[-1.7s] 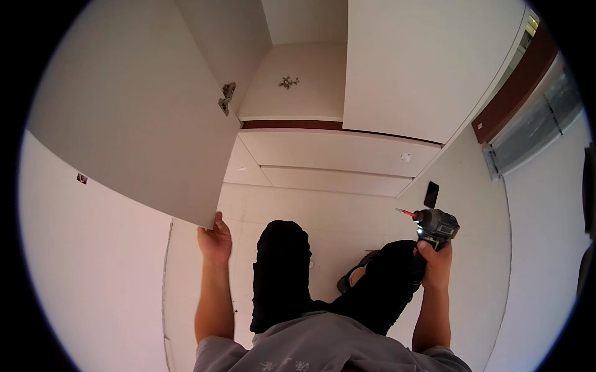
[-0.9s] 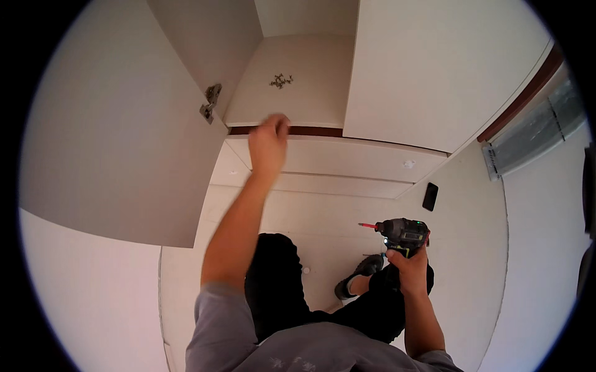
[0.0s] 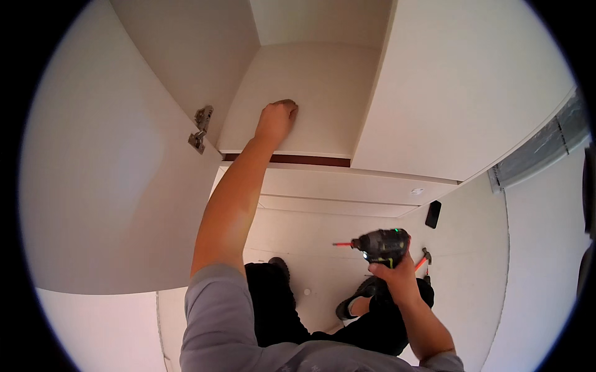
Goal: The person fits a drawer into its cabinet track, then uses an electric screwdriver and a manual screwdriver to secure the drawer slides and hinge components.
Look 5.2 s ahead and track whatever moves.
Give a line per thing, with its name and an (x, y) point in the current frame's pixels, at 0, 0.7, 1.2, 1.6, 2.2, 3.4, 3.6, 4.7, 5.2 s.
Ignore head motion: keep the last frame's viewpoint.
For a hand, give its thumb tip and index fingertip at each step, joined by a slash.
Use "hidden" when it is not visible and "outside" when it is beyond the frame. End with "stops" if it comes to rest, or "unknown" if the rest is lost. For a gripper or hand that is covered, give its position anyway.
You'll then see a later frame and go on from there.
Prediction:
black and green cordless screwdriver: (384, 246) (321, 95) (321, 95) (325, 99) (325, 99) (397, 333) (408, 347) (426, 273) (434, 272)
white hinged cabinet door: (112, 172) (112, 172) (112, 172) (112, 172) (112, 172) (124, 140) (127, 140) (144, 150) (144, 150)
handful of small screws: (279, 108) (273, 124) (273, 124) (275, 147) (277, 171) hidden hidden hidden hidden
left hand: (292, 110)/(294, 106) (241, 130)/(242, 121) (261, 155)/(279, 149) (260, 152)/(283, 145) (274, 155)/(281, 150) (162, 262)/(158, 249) (184, 274)/(179, 257) (352, 241)/(352, 243) (353, 218)/(355, 231)
right hand: (369, 266)/(382, 243) (312, 98)/(322, 102) (319, 109)/(344, 92) (268, 122)/(272, 117) (285, 140)/(287, 126) (375, 356)/(375, 339) (387, 368)/(385, 348) (409, 278)/(411, 262) (414, 271)/(410, 270)

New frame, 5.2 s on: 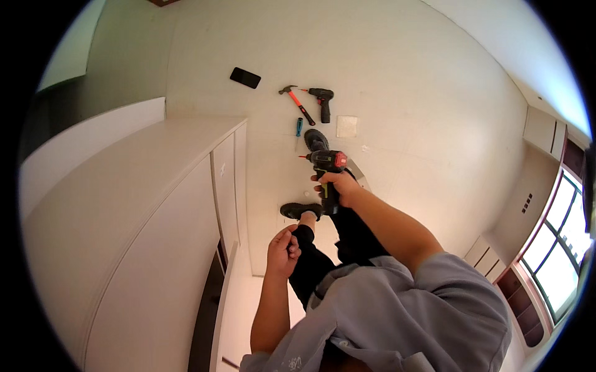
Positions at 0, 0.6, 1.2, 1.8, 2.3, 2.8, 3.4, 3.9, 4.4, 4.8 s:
black and green cordless screwdriver: (329, 167) (413, 233) (393, 277) (395, 283) (392, 285) (403, 269) (449, 214) (455, 216) (458, 210) (496, 182)
handful of small screws: hidden hidden (311, 230) (319, 231) (302, 221) (341, 218) (454, 212) (493, 147) (521, 148) (524, 148)
left hand: (288, 230)/(294, 225) (290, 219)/(298, 212) (322, 216)/(327, 213) (331, 218)/(334, 217) (313, 207)/(319, 207) (349, 205)/(354, 203) (455, 208)/(459, 198) (493, 141)/(493, 146) (522, 146)/(521, 148) (523, 148)/(523, 150)
right hand: (322, 180)/(319, 173) (397, 245)/(398, 242) (385, 282)/(386, 278) (388, 291)/(388, 288) (383, 291)/(383, 290) (395, 275)/(394, 275) (446, 224)/(443, 222) (452, 224)/(450, 225) (459, 212)/(456, 211) (496, 185)/(493, 186)

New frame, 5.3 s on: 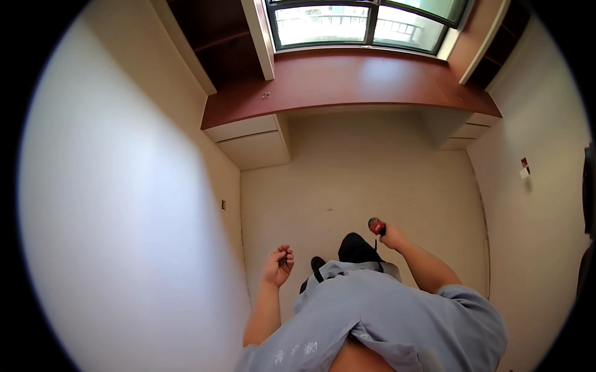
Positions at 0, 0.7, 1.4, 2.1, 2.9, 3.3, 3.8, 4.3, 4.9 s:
black and green cordless screwdriver: (377, 227) (306, 103) stops
handful of small screws: (282, 260) (268, 197) (272, 156) (292, 164) (314, 174) (357, 153) (427, 146) (423, 146) (418, 144)
left hand: (284, 255)/(287, 250) (264, 192)/(267, 188) (270, 155)/(271, 151) (281, 140)/(286, 138) (317, 168)/(321, 165) (358, 148)/(362, 148) (427, 143)/(430, 146) (455, 129)/(458, 130) (418, 141)/(422, 144)
right hand: (381, 241)/(382, 231) (313, 106)/(309, 97) (290, 109)/(283, 99) (281, 135)/(278, 133) (412, 207)/(415, 210) (432, 164)/(432, 167) (465, 112)/(467, 111) (458, 124)/(458, 123) (443, 117)/(444, 117)

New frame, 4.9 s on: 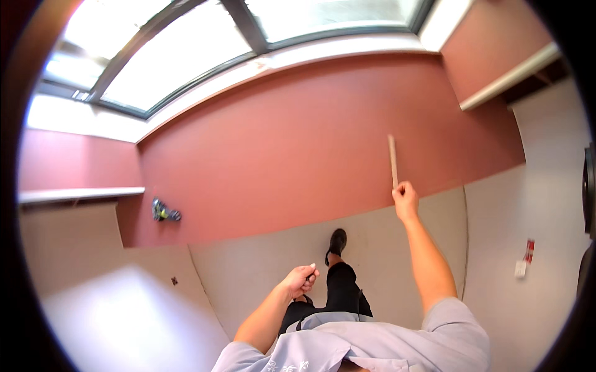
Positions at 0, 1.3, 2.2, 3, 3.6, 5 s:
thin beige edging strip: (393, 163) outside outside outside outside outside
left hand: (315, 265)/(318, 274) outside outside outside outside outside
right hand: (394, 191)/(397, 192) outside outside outside outside outside

